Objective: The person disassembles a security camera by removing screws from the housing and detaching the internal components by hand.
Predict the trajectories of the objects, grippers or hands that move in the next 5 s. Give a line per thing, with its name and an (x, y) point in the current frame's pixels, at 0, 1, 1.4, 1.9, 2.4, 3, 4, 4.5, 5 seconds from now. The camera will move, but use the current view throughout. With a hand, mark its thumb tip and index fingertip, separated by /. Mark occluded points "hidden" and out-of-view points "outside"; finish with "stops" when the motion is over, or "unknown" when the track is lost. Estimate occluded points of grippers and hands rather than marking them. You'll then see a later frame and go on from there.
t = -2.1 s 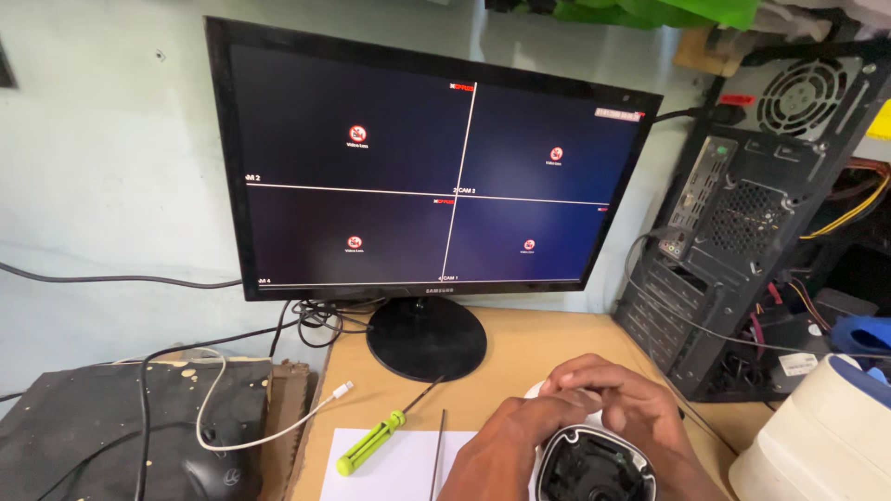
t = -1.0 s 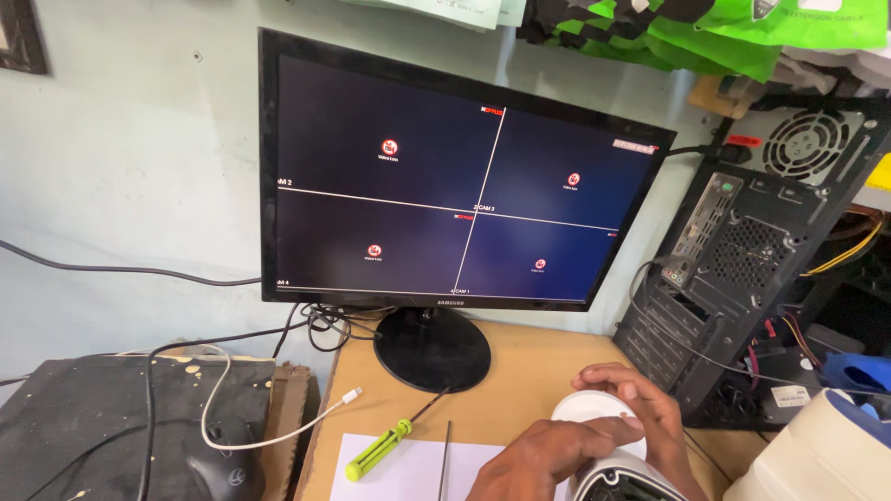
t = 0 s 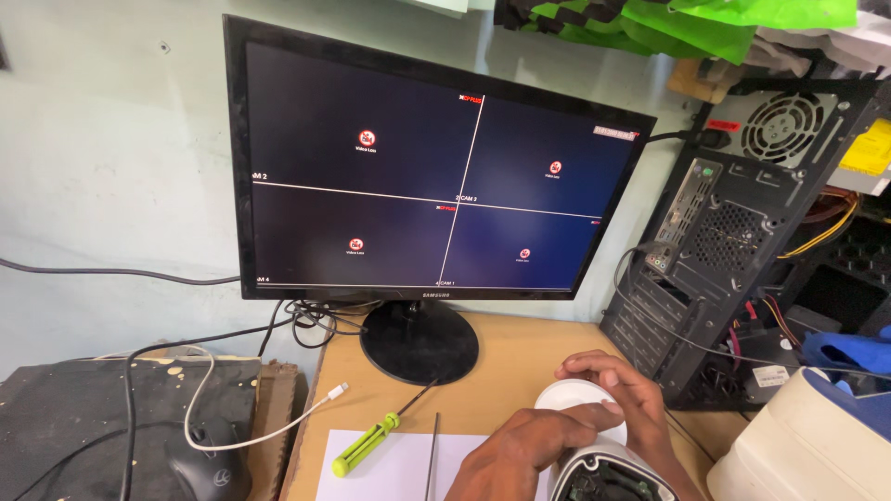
white bullet security camera: (596, 456) (596, 459) (595, 458) (592, 457) (594, 457) (597, 457) (566, 444) stops
left hand: (594, 482)/(571, 435) (599, 474)/(576, 434) (609, 480)/(580, 444) (611, 477)/(582, 441) (607, 477)/(579, 438) (607, 469)/(577, 435) (580, 466)/(535, 400) (580, 475)/(540, 400) (582, 475)/(541, 399)
right hand: (608, 372)/(570, 370) (608, 373)/(569, 372) (610, 374)/(570, 374) (607, 374)/(570, 372) (609, 372)/(570, 373) (608, 373)/(569, 375) (580, 398)/(558, 384) (586, 395)/(556, 381) (589, 395)/(558, 379)

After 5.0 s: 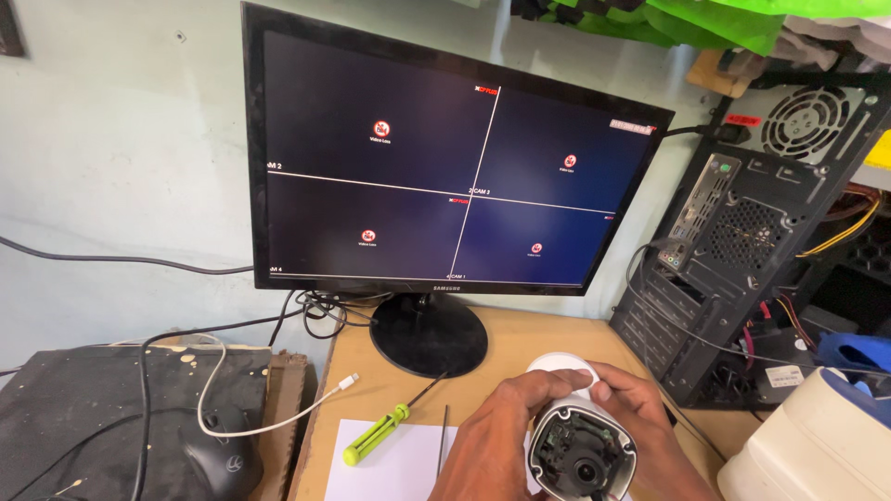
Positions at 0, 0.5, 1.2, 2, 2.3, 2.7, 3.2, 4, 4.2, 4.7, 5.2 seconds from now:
white bullet security camera: (578, 440) (580, 442) (583, 441) (582, 440) (581, 439) (568, 428) (511, 389) (534, 407) (549, 424) (565, 440) (568, 441)
left hand: (594, 467)/(555, 391) (596, 468)/(554, 386) (601, 472)/(555, 393) (595, 474)/(552, 388) (595, 468)/(550, 386) (583, 473)/(545, 372) (563, 432)/(490, 342) (577, 448)/(513, 358) (585, 464)/(537, 373) (585, 477)/(553, 384) (589, 482)/(554, 383)
right hand: (600, 389)/(568, 372) (598, 387)/(569, 373) (599, 389)/(585, 374) (597, 390)/(581, 373) (600, 390)/(573, 375) (592, 385)/(570, 374) (574, 390)/(543, 376) (633, 357)/(611, 330) (582, 389)/(560, 352) (588, 389)/(554, 377) (587, 392)/(554, 380)

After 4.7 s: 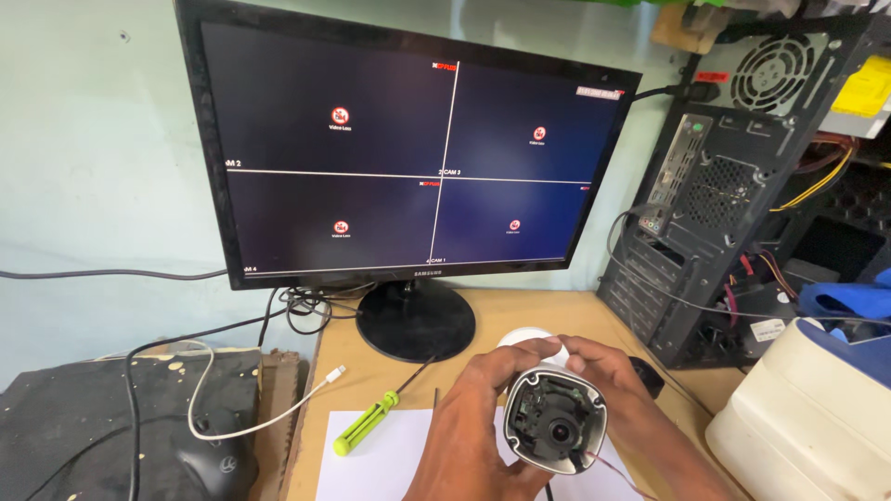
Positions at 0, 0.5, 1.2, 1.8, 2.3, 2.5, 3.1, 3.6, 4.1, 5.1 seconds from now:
left hand: (569, 446)/(530, 357) (573, 450)/(530, 357) (575, 455)/(531, 357) (570, 453)/(529, 355) (573, 457)/(529, 358) (573, 456)/(530, 359) (593, 467)/(532, 353) (603, 482)/(528, 351) stops
right hand: (573, 360)/(540, 351) (573, 363)/(540, 354) (575, 366)/(540, 358) (575, 366)/(544, 353) (575, 365)/(542, 357) (575, 365)/(544, 356) (557, 391)/(532, 377) (555, 401)/(526, 373) (592, 421)/(553, 385) (568, 396)/(541, 386)

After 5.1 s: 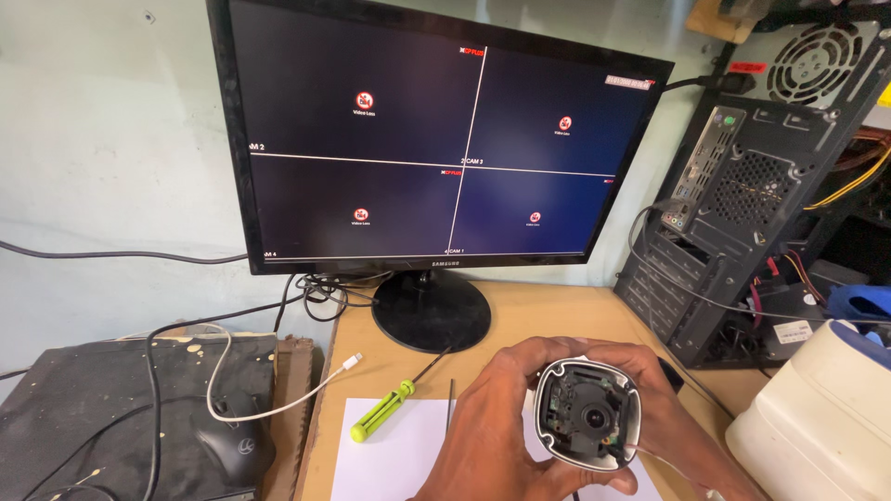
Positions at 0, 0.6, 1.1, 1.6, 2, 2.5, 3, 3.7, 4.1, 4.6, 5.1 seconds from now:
left hand: (632, 479)/(564, 349) (635, 485)/(565, 352) (631, 481)/(562, 349) (633, 480)/(563, 347) (635, 483)/(566, 355) (615, 478)/(575, 366) (612, 477)/(570, 370) (595, 472)/(574, 366) (597, 472)/(572, 366) (594, 474)/(571, 364) (600, 472)/(575, 363)
right hand: (588, 389)/(559, 378) (603, 367)/(575, 366) (598, 373)/(582, 362) (601, 374)/(587, 356) (600, 365)/(571, 372) (597, 362)/(575, 383) (592, 370)/(576, 385) (619, 351)/(589, 361) (617, 351)/(584, 364) stops

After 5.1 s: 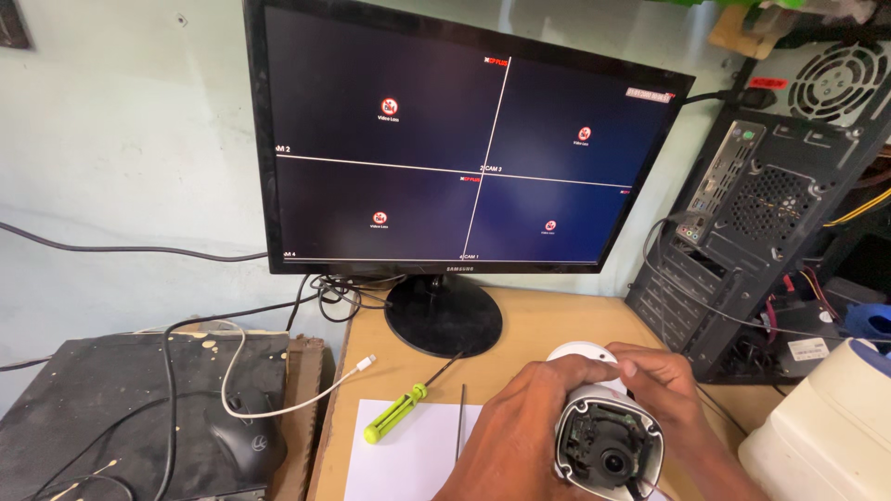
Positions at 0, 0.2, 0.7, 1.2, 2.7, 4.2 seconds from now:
white bullet security camera: (606, 430) (607, 429) (614, 431) (626, 436) (547, 372) (547, 372)
left hand: (620, 483)/(596, 373) (626, 481)/(599, 370) (633, 483)/(598, 375) (625, 481)/(596, 375) (566, 388)/(511, 318) (575, 391)/(530, 324)
right hand: (626, 362)/(598, 380) (624, 366)/(595, 383) (623, 367)/(604, 374) (607, 374)/(594, 393) (640, 365)/(603, 391) (636, 364)/(600, 392)

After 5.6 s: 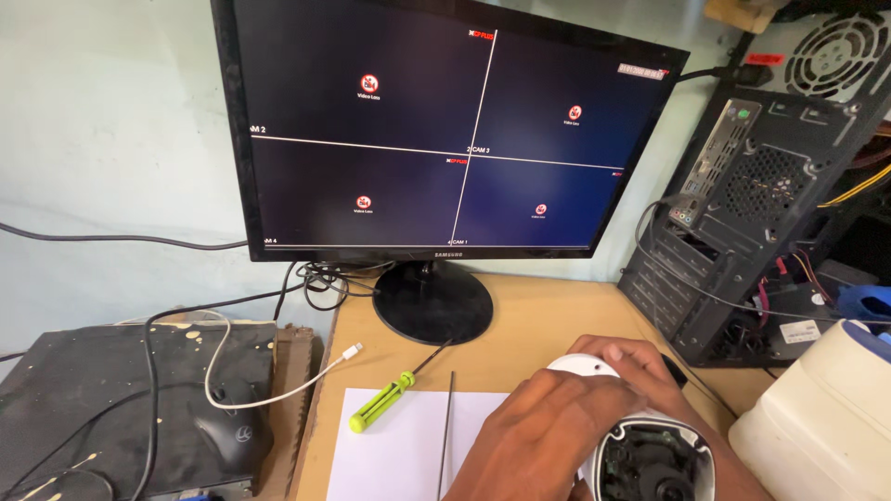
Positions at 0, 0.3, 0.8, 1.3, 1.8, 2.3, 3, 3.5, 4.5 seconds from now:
white bullet security camera: (638, 443) (633, 444) (628, 442) (609, 443) stops
left hand: (597, 463)/(625, 394) (604, 447)/(626, 395) (609, 483)/(624, 397) (591, 486)/(622, 387) (591, 478)/(622, 390) (589, 477)/(622, 390) (565, 484)/(613, 392) stops
right hand: (606, 348)/(579, 377) (622, 342)/(576, 363) (623, 347)/(579, 363) (627, 349)/(586, 365) (612, 349)/(577, 368) stops

